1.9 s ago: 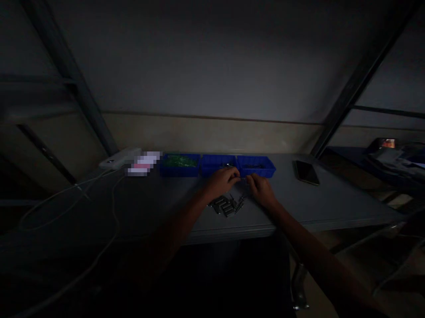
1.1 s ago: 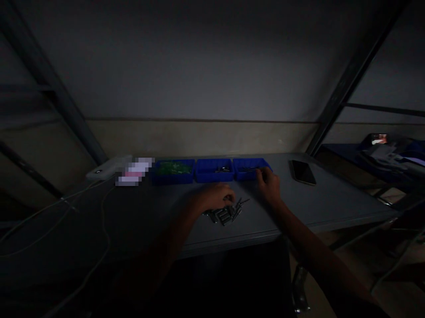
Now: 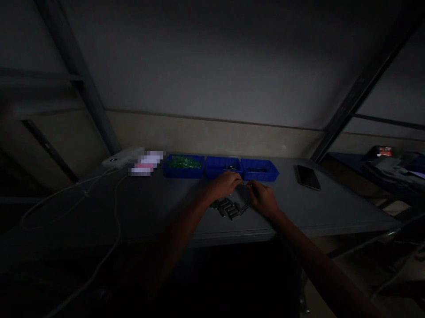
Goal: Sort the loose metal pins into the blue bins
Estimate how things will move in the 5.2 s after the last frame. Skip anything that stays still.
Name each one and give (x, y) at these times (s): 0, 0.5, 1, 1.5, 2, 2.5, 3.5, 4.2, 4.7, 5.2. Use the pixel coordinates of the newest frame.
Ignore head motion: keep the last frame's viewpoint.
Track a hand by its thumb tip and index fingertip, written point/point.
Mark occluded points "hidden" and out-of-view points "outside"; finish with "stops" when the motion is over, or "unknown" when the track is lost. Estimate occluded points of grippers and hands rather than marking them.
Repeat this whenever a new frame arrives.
thin metal pin: (244, 183) (246, 182) (245, 182) (259, 169) hidden hidden hidden hidden hidden hidden
short metal sleeve pin: hidden hidden hidden (228, 193) (234, 185) (233, 171) stops
left hand: (240, 182)/(242, 185) (241, 179)/(241, 181) (240, 177)/(238, 183) (226, 194)/(228, 191) (233, 187)/(233, 190) (229, 178)/(234, 172) (232, 176)/(234, 174) stops
right hand: (248, 188)/(247, 187) (249, 187)/(247, 185) (250, 187)/(247, 189) (260, 168)/(261, 169) (237, 191)/(234, 186) (234, 172)/(233, 181) (237, 174)/(234, 178) stops

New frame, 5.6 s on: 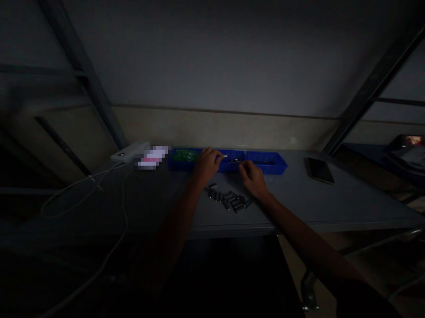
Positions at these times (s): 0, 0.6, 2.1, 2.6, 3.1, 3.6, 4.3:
pile of metal pins: (230, 201) (224, 200) (239, 192) (242, 183) (237, 186) (232, 189) (233, 190)
left hand: (223, 157)/(222, 158) (228, 162)/(226, 162) (241, 197)/(243, 176) (249, 205)/(251, 202) (249, 197)/(247, 198) (234, 170)/(236, 173) (236, 172)/(236, 179)
right hand: (239, 167)/(238, 168) (218, 192)/(212, 189) unknown

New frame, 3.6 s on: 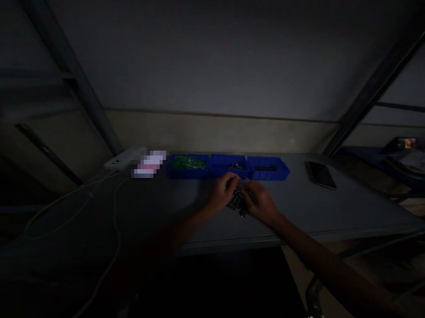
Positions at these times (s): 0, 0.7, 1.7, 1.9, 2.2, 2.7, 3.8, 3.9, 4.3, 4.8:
thin metal pin: hidden hidden hidden (241, 191) hidden hidden hidden (240, 194) (239, 199) (273, 167)
left hand: (238, 179)/(240, 181) (241, 181)/(240, 188) (234, 186)/(234, 192) (236, 190)/(237, 190) (233, 194)/(233, 196) (235, 196)/(236, 198) (232, 196)/(235, 194) (231, 194)/(234, 195) (230, 193)/(229, 200) (234, 197)/(231, 203)
right hand: (243, 192)/(241, 193) (242, 196)/(239, 200) (243, 198)/(243, 199) (245, 196)/(244, 200) (244, 197)/(243, 200) (244, 200)/(242, 202) (243, 198)/(242, 200) (243, 198)/(242, 201) (240, 202)/(241, 205) (270, 167)/(270, 172)

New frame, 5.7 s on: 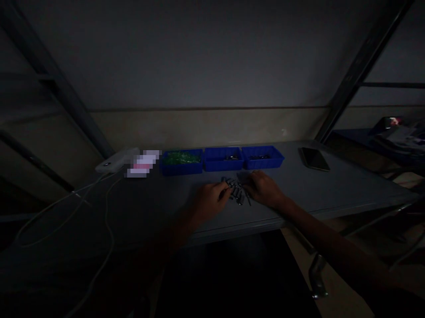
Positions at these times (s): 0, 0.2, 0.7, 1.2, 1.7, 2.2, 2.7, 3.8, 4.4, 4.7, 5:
pile of metal pins: (236, 191) (236, 191) (236, 191) (236, 191) (236, 191) (236, 191) (236, 191) (236, 191) (236, 191) (236, 191) (228, 185)
thin metal pin: hidden hidden hidden hidden hidden hidden hidden (233, 182) (238, 185) (255, 158) hidden
left hand: (231, 190)/(227, 197) (231, 190)/(228, 197) (230, 189)/(230, 190) (229, 187)/(230, 190) (228, 185)/(229, 189) (229, 189)/(230, 191) (229, 190)/(230, 192) (226, 185)/(226, 187) (227, 185)/(226, 193) (233, 195)/(235, 188) (235, 208)/(245, 201)
right hand: (246, 184)/(246, 182) (248, 181)/(247, 183) (238, 188)/(237, 192) (240, 188)/(238, 190) (247, 175)/(247, 180) (247, 180)/(237, 173) (248, 178)/(247, 179) (238, 184)/(238, 189) (239, 189)/(239, 192) (258, 161)/(257, 165) (249, 189)/(251, 179)

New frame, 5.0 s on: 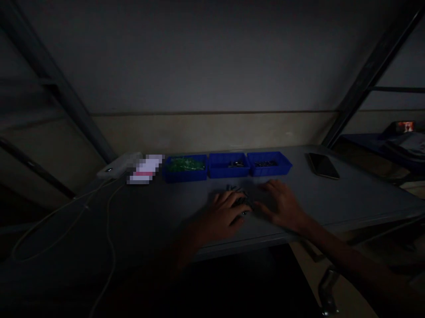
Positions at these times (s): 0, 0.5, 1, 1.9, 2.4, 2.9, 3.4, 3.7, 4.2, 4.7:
left hand: (243, 221)/(253, 213) (238, 207)/(238, 198) (235, 198)/(233, 202) (236, 199)/(236, 201) (238, 200)/(237, 198) (234, 198)/(234, 198) (234, 200)/(233, 203) (234, 202)/(234, 204) (236, 202)/(237, 198) (235, 199)/(236, 200)
right hand: (257, 200)/(259, 189) (248, 200)/(248, 203) (246, 204)/(246, 205) (249, 202)/(248, 207) (251, 202)/(249, 206) (254, 195)/(253, 199) (248, 194)/(247, 186) (247, 195)/(244, 194) (246, 205)/(238, 204) (246, 205)/(241, 204)

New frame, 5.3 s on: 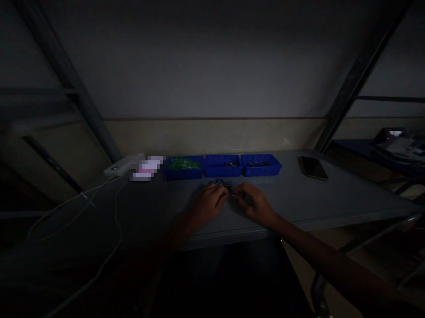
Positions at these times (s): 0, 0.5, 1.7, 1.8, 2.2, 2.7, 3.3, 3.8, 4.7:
thin metal pin: (232, 195) (230, 192) (231, 191) (231, 192) (233, 195) (233, 193) (233, 195) (261, 160) hidden
left hand: (227, 196)/(228, 198) (225, 195)/(227, 198) (227, 193)/(228, 197) (227, 194)/(228, 198) (230, 197)/(230, 199) (227, 194)/(227, 199) (229, 195)/(229, 196) (217, 196)/(220, 199) (224, 195)/(222, 197)
right hand: (237, 198)/(234, 197) (236, 198)/(232, 198) (235, 196)/(234, 195) (235, 197)/(233, 196) (238, 199)/(235, 195) (235, 196)/(236, 202) (237, 197)/(238, 205) (261, 161)/(265, 163) (238, 197)/(236, 191)

